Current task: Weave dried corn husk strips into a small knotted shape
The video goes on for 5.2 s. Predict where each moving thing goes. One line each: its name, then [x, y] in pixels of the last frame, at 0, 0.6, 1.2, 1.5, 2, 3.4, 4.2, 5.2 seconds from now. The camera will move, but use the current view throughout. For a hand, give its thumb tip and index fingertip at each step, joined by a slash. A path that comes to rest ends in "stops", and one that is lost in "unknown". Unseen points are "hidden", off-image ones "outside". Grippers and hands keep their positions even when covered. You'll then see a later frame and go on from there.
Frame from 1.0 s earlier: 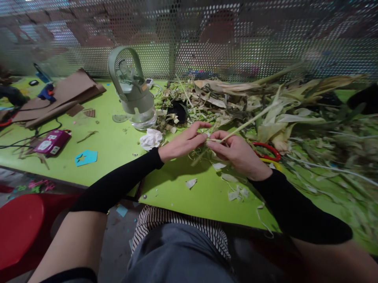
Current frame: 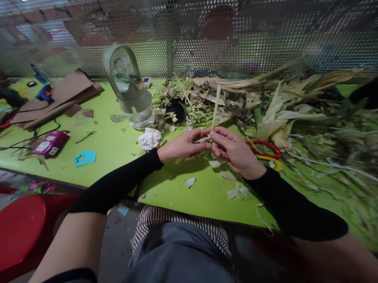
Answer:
left hand: [212, 144]/[214, 138] [203, 146]/[202, 149] [207, 148]/[209, 145] [205, 146]/[211, 143] [206, 137]/[206, 144] [208, 145]/[204, 138] [207, 137]/[204, 139] [205, 139]/[200, 140]
right hand: [205, 133]/[205, 136] [201, 135]/[205, 139] [211, 128]/[217, 137] [210, 128]/[217, 137] [209, 132]/[210, 132] [202, 134]/[210, 138] [203, 134]/[210, 136] [198, 142]/[202, 146]

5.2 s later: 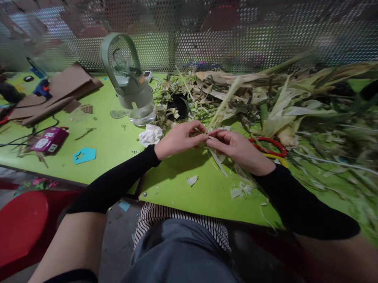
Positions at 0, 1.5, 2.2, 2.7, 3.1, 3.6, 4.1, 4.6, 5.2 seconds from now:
knotted bunch of pale corn husk strips: [207, 134] [209, 137] [211, 139] [213, 141] [211, 144] [217, 141] [209, 137] [208, 134] [215, 138]
left hand: [209, 137]/[203, 137] [208, 144]/[205, 142] [217, 144]/[211, 146] [217, 145]/[217, 156] [222, 153]/[221, 162] [215, 141]/[211, 149] [209, 135]/[203, 137] [206, 129]/[202, 135] [219, 144]/[208, 140]
right hand: [201, 139]/[205, 143] [203, 134]/[212, 137] [207, 132]/[214, 132] [211, 129]/[214, 131] [206, 131]/[210, 134] [215, 122]/[222, 125] [203, 137]/[208, 141] [206, 138]/[210, 145] [213, 136]/[223, 144]

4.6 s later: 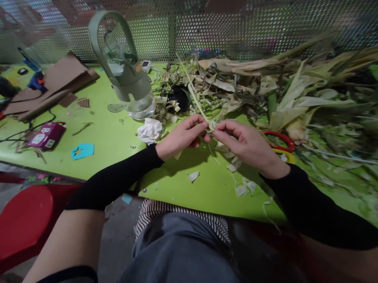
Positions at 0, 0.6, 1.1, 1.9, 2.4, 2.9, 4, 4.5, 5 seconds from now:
knotted bunch of pale corn husk strips: [211, 127] [218, 132] [220, 132] [215, 130] [217, 128] [211, 134] [211, 137] [213, 143] [208, 140]
left hand: [209, 122]/[204, 129] [222, 139]/[211, 134] [219, 130]/[212, 131] [216, 130]/[206, 136] [216, 128]/[207, 134] [208, 135]/[207, 138] [209, 148]/[207, 145] [217, 143]/[209, 144] [205, 143]/[206, 142]
right hand: [209, 132]/[213, 139] [216, 129]/[227, 139] [221, 126]/[233, 137] [208, 130]/[211, 132] [213, 129]/[221, 129] [211, 127]/[212, 131] [203, 132]/[212, 134] [207, 125]/[214, 135] [203, 134]/[213, 143]

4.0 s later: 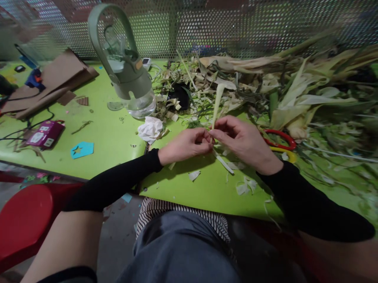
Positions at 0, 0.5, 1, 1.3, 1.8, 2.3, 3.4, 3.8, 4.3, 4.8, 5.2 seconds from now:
knotted bunch of pale corn husk strips: [212, 135] [214, 142] [209, 138] [209, 138] [204, 127] [206, 130] [208, 132] [210, 132] [210, 130] stops
left hand: [210, 146]/[208, 144] [219, 141]/[210, 143] [207, 142]/[207, 140] [206, 140]/[208, 138] [201, 125]/[202, 126] [206, 130]/[203, 131] [212, 135]/[208, 131] [212, 131]/[202, 133] [207, 130]/[201, 133] [207, 130]/[203, 133] [206, 128]/[202, 130]
right hand: [205, 131]/[213, 132] [208, 124]/[216, 134] [205, 132]/[214, 142] [207, 130]/[220, 141] [207, 131]/[209, 132] [209, 132]/[210, 139] [207, 129]/[213, 130] [205, 130]/[211, 131] [208, 128]/[211, 131] [204, 133]/[207, 130] [208, 131]/[210, 131]

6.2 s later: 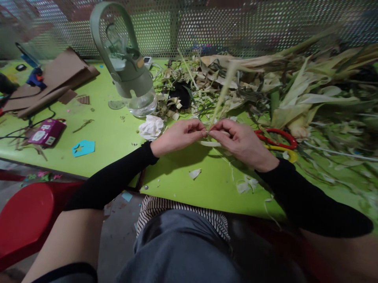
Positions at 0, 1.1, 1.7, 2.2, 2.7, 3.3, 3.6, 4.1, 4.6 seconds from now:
knotted bunch of pale corn husk strips: [209, 133] [207, 133] [207, 125] [208, 124] [203, 129] [202, 129] [198, 131] [209, 126] [207, 128]
left hand: [208, 133]/[202, 137] [208, 134]/[203, 140] [207, 121]/[204, 127] [204, 121]/[201, 125] [206, 122]/[201, 124] [204, 123]/[202, 124] [207, 125]/[204, 126] [210, 129]/[209, 129] [207, 132]/[203, 130]
right hand: [207, 131]/[212, 137] [206, 132]/[208, 133] [204, 129]/[209, 138] [207, 128]/[215, 136] [198, 138]/[208, 151] [201, 134]/[205, 140] [200, 143]/[192, 142] [210, 123]/[207, 128] [207, 129]/[208, 136]

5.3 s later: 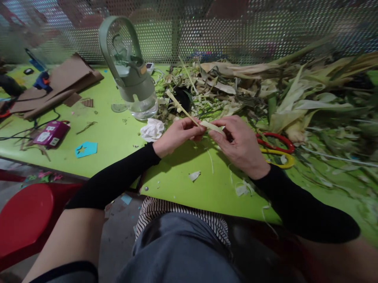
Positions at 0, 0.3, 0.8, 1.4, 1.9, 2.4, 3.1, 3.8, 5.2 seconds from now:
left hand: [206, 128]/[202, 129] [206, 129]/[203, 129] [207, 129]/[205, 129] [209, 124]/[201, 125] [209, 125]/[206, 127] [209, 130]/[209, 132] [212, 127]/[204, 126] [214, 123]/[199, 130] [209, 128]/[204, 130]
right hand: [207, 130]/[205, 130] [211, 130]/[207, 132] [209, 131]/[207, 127] [209, 135]/[206, 135] [212, 121]/[217, 134] [212, 124]/[217, 128] [214, 124]/[225, 128] [207, 128]/[211, 136] [208, 134]/[208, 137]

